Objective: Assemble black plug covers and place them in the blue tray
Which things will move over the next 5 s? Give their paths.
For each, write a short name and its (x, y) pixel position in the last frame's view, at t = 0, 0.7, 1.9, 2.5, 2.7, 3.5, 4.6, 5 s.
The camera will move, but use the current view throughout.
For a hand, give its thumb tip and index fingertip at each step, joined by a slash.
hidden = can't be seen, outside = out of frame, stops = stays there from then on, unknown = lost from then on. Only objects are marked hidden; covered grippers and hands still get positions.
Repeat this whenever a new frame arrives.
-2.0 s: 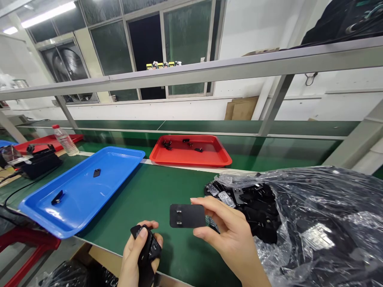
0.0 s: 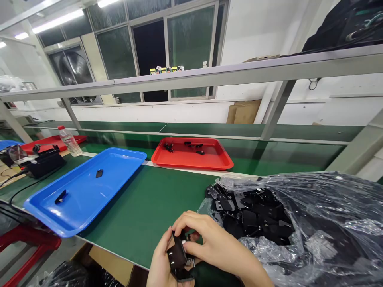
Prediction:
black plug cover with prongs: hidden (189, 220) (185, 226) (186, 227) (186, 227) (189, 231) (183, 228) (183, 228)
left hand: (174, 226)/(187, 231) (180, 223)/(187, 234) (179, 218)/(184, 230) (180, 218)/(187, 231) (181, 218)/(187, 232) (184, 223)/(184, 239) (175, 218)/(181, 229) (174, 220)/(182, 231)
right hand: (189, 246)/(176, 241) (192, 206)/(196, 211) (196, 234)/(193, 211) (196, 233)/(194, 213) (196, 235)/(194, 216) (196, 217)/(195, 225) (199, 210)/(195, 233) (199, 210)/(196, 236)

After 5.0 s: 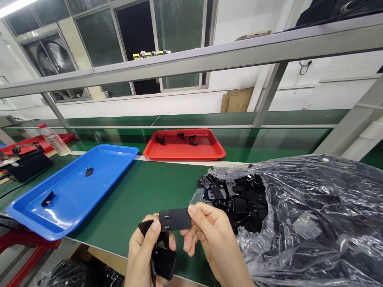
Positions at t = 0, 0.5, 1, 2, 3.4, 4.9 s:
bunch of black plug covers: (160, 254) (150, 230) (145, 231) (156, 248) (146, 247) (146, 249)
black plug cover with prongs: (175, 219) (110, 161) (69, 172) stops
black plug cover with prongs: hidden hidden hidden (175, 220) (170, 234) (171, 233)
left hand: (160, 214)/(170, 224) (150, 212)/(150, 213) (148, 211)/(149, 202) (158, 220)/(172, 222) (147, 215)/(162, 232) (159, 215)/(161, 230)
right hand: (186, 202)/(184, 228) (115, 154)/(114, 163) (158, 230)/(147, 217) (178, 208)/(188, 215) (184, 222)/(181, 258) (173, 229)/(178, 254)

